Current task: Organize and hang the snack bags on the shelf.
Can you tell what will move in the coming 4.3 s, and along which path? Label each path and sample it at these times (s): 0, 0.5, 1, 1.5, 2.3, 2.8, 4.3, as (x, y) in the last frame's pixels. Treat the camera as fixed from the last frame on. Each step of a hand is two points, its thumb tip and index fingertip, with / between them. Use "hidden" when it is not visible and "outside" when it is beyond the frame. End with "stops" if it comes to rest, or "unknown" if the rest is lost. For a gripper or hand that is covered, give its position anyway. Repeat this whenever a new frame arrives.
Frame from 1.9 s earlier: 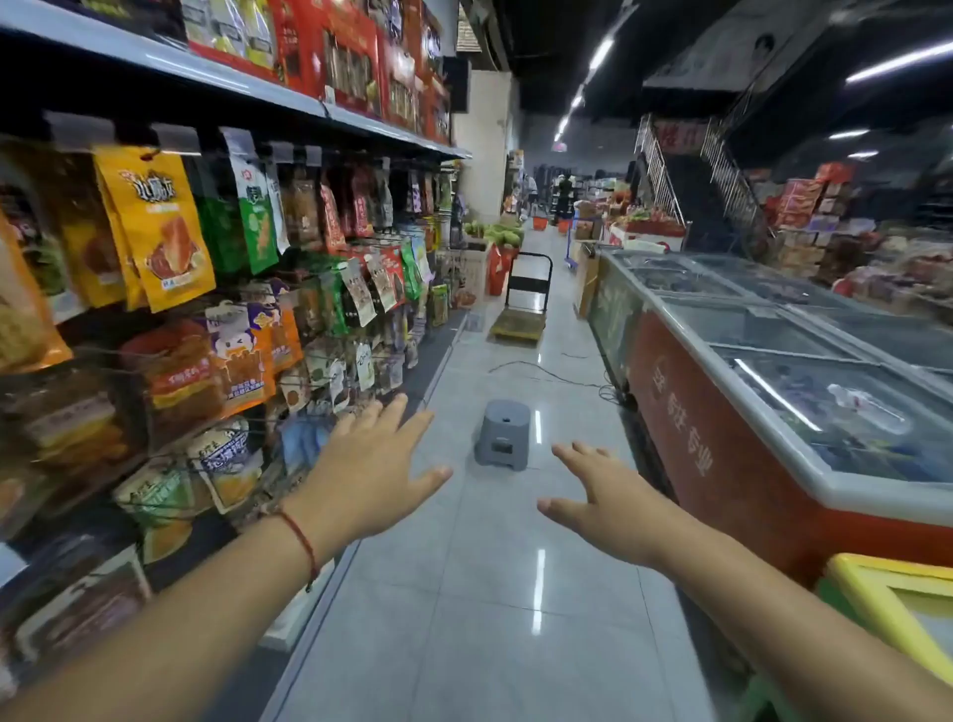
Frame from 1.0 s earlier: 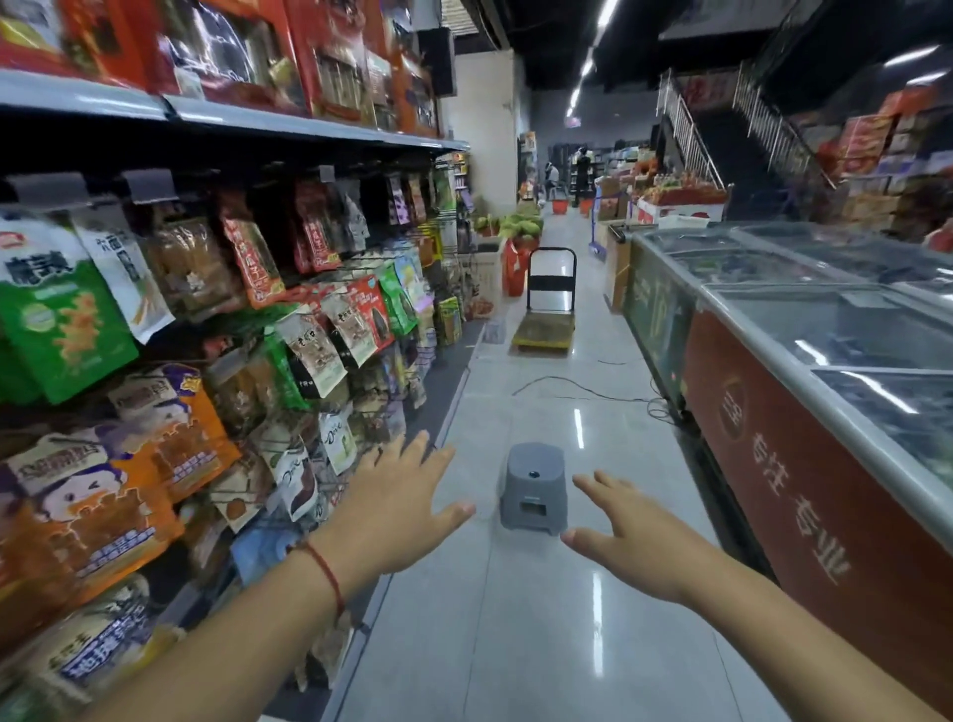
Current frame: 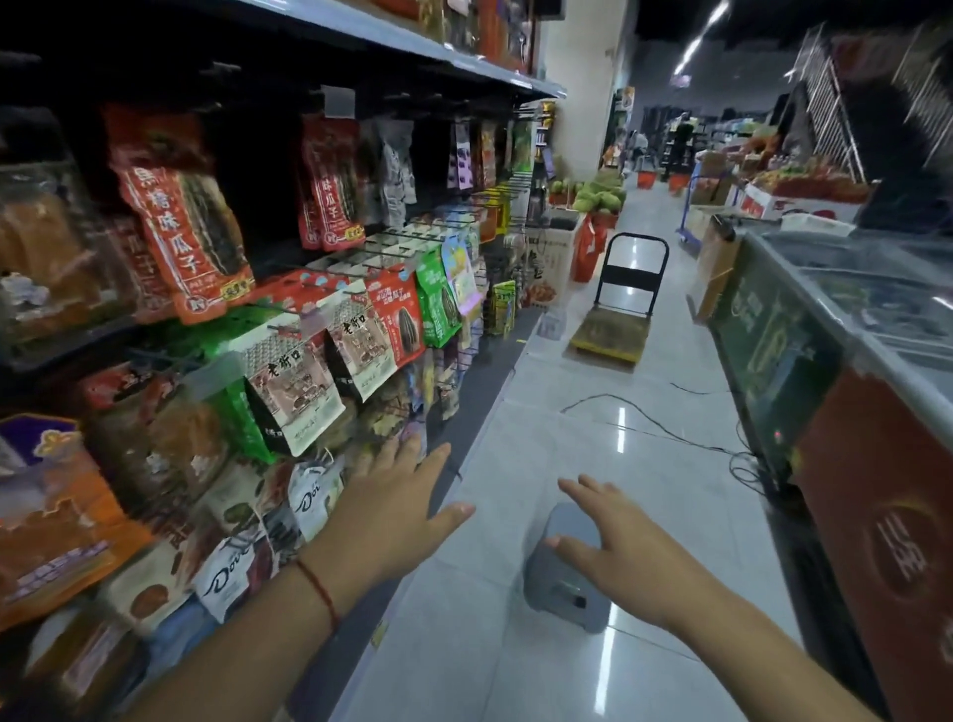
beige sunflower seed bag: (289, 387) (289, 387) (289, 387) (289, 387) (289, 387) (306, 387) (445, 338)
left hand: (471, 494)/(448, 430) (506, 382)/(477, 349) (450, 347)/(412, 325) (380, 351)/(339, 333) (289, 338)/(258, 303) (277, 349)/(285, 343) (442, 289)/(437, 302)
right hand: (547, 526)/(559, 465) (546, 396)/(544, 368) (490, 349)/(470, 329) (418, 338)/(395, 317) (324, 312)/(289, 284) (307, 311)/(306, 316) (453, 279)/(453, 279)

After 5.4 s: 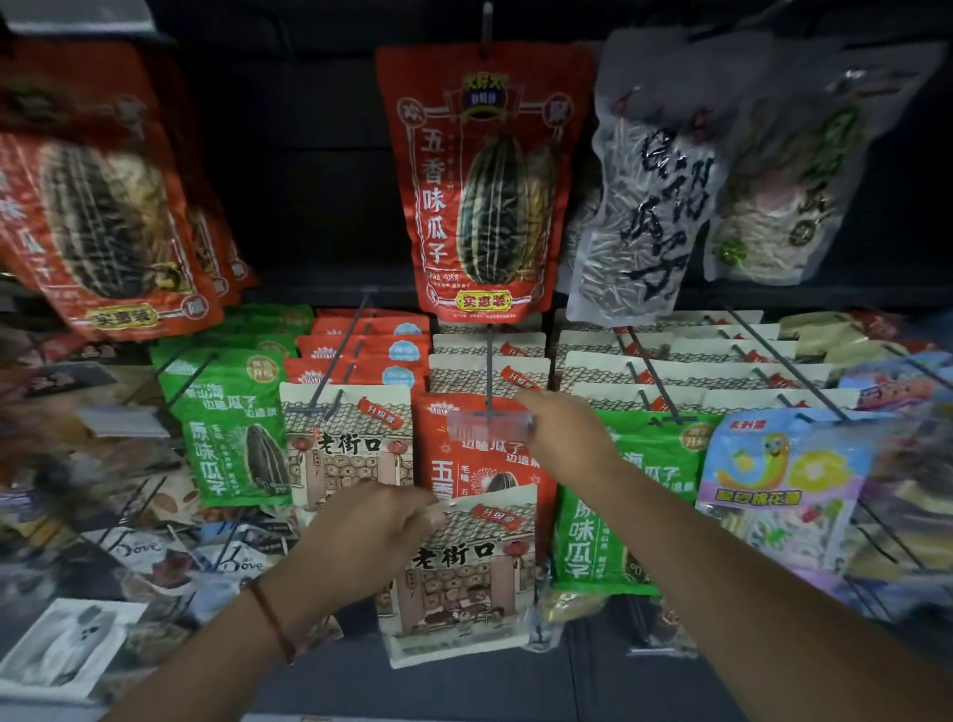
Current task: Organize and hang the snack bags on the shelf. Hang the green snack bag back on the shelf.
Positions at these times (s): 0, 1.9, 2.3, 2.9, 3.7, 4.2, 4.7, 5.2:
beige sunflower seed bag: (462, 578) hidden hidden (489, 459) stops
small red sunflower seed bag: (479, 454) hidden hidden hidden (318, 571) (190, 514) (213, 486) (214, 474)

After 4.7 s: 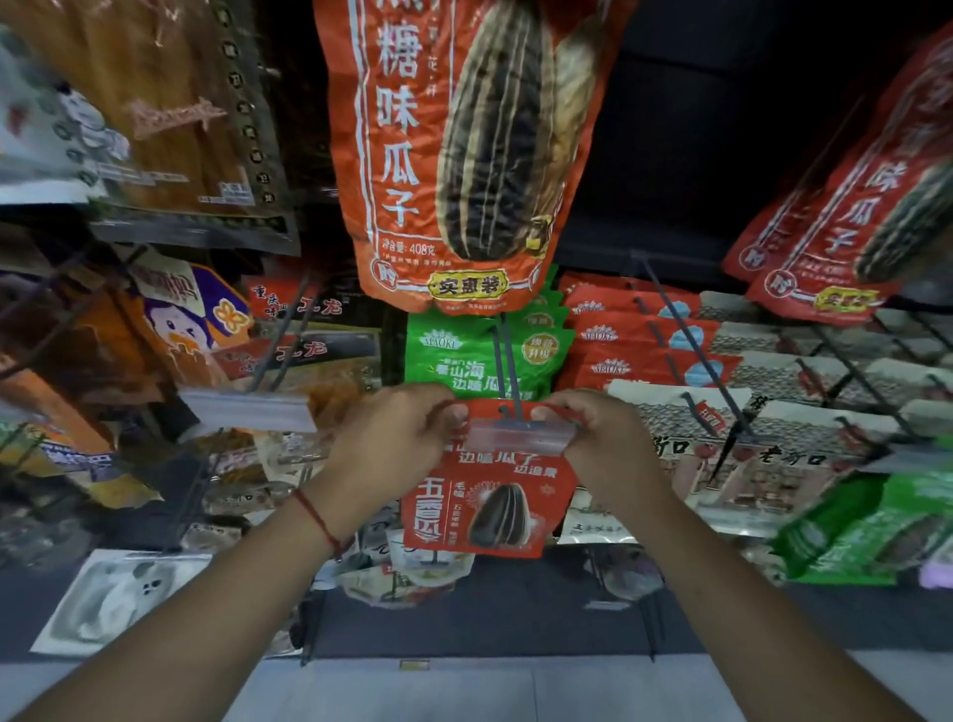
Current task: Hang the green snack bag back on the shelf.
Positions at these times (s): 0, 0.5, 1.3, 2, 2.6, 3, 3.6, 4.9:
beige sunflower seed bag: (667, 454) (667, 454) (679, 481) (799, 617) outside outside outside hidden
green sunflower seed bag: (864, 529) (864, 529) (864, 529) (864, 529) (864, 529) (864, 529) (867, 478) hidden
left hand: (459, 401)/(449, 421) (489, 508)/(494, 452) (636, 442)/(650, 438) (802, 566)/(768, 569) outside outside outside unknown
right hand: (536, 409)/(529, 411) (590, 474)/(583, 422) (734, 417)/(728, 418) (899, 562)/(876, 566) outside outside outside unknown

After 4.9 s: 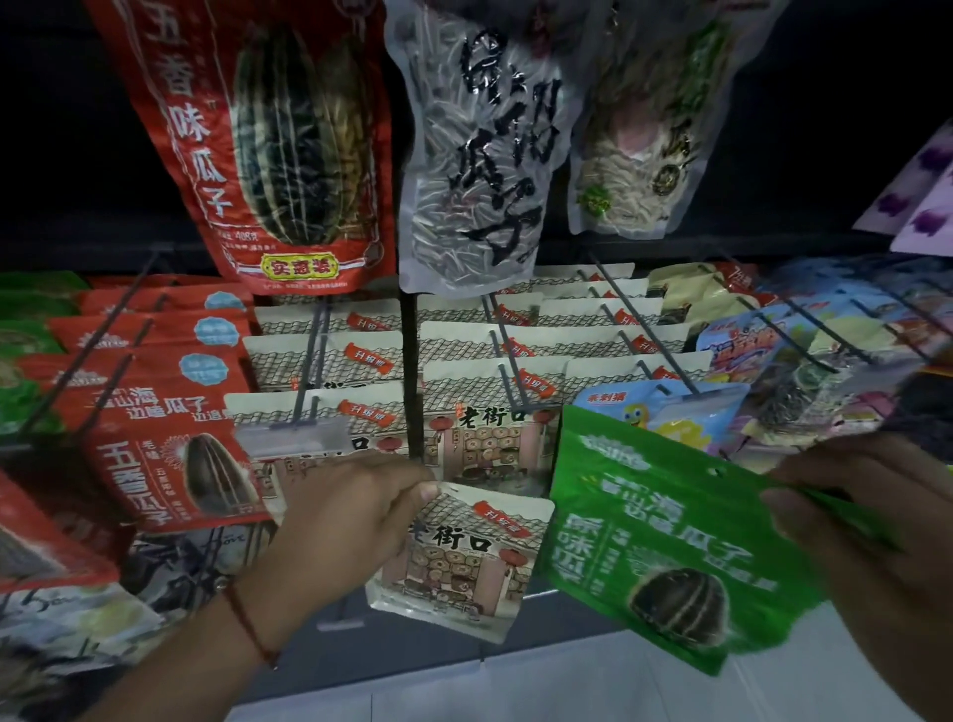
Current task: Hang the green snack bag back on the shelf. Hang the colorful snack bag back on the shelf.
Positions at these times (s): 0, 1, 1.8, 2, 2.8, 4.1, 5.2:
green sunflower seed bag: hidden (658, 570) (449, 593) (360, 595) (174, 517) stops
blue and pink banana marshmallow bag: (663, 420) (663, 420) (663, 420) (663, 420) (663, 420) (663, 420) (641, 477)

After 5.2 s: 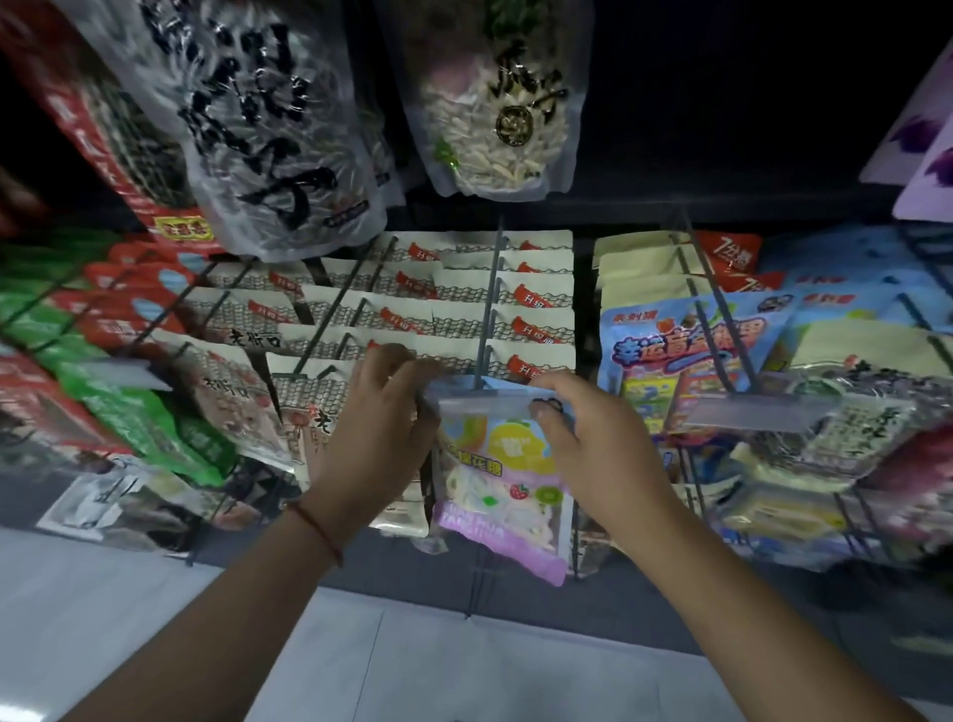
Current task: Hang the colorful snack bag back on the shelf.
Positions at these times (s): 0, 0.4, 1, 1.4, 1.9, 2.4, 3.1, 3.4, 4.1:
blue and pink banana marshmallow bag: (502, 476) (519, 524) (697, 605) outside outside outside outside stops
clear and cream sunflower seed bag: (849, 409) (849, 409) (849, 409) (849, 409) (849, 409) (849, 409) (849, 409) (849, 409) (888, 423)
left hand: (422, 407)/(434, 369) (440, 457)/(445, 454) (667, 550)/(662, 543) outside outside outside outside outside (866, 379)/(851, 347)
right hand: (534, 401)/(526, 385) (554, 477)/(542, 471) (806, 586)/(781, 570) outside outside outside outside outside outside

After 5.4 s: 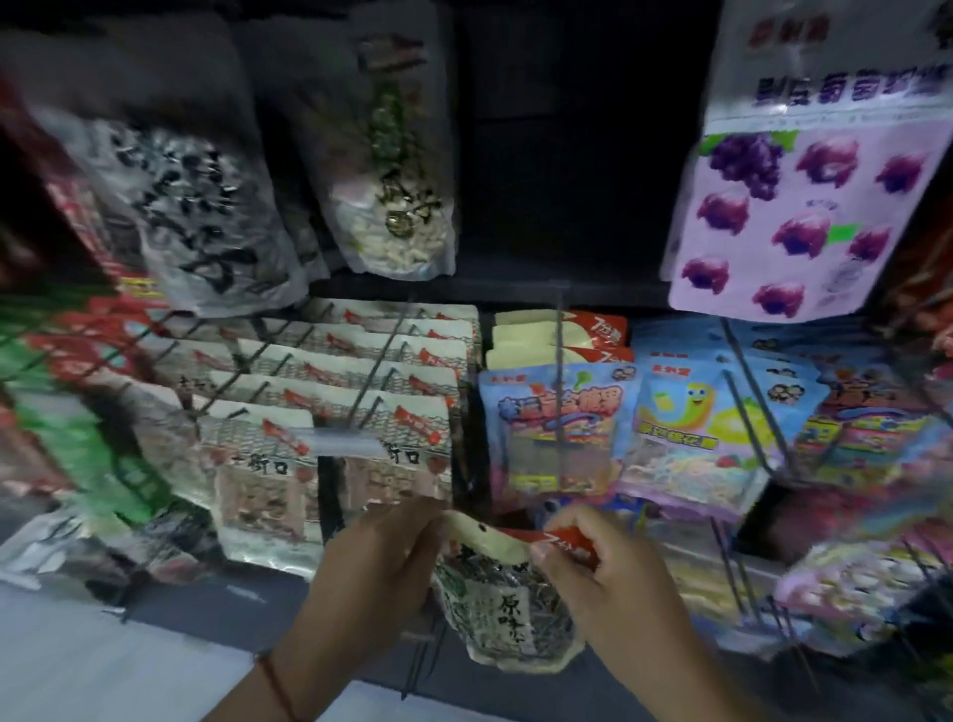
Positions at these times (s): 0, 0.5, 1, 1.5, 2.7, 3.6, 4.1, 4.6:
clear and cream sunflower seed bag: (506, 592) (365, 545) (358, 514) (378, 512) (355, 496) (355, 496) (355, 496) hidden
colorful blue candy bag: (555, 432) (555, 432) (555, 432) (555, 432) (555, 432) (547, 474) (595, 577) outside
left hand: (447, 521)/(456, 518) (304, 472)/(324, 478) (297, 427)/(322, 432) (325, 457)/(330, 408) (486, 482)/(499, 441) (483, 437)/(495, 438) (542, 520)/(546, 530) outside
right hand: (532, 537)/(543, 550) (386, 482)/(378, 484) (389, 429)/(378, 429) (394, 426)/(405, 416) (598, 477)/(610, 422) (591, 426)/(591, 427) (671, 540)/(664, 536) outside

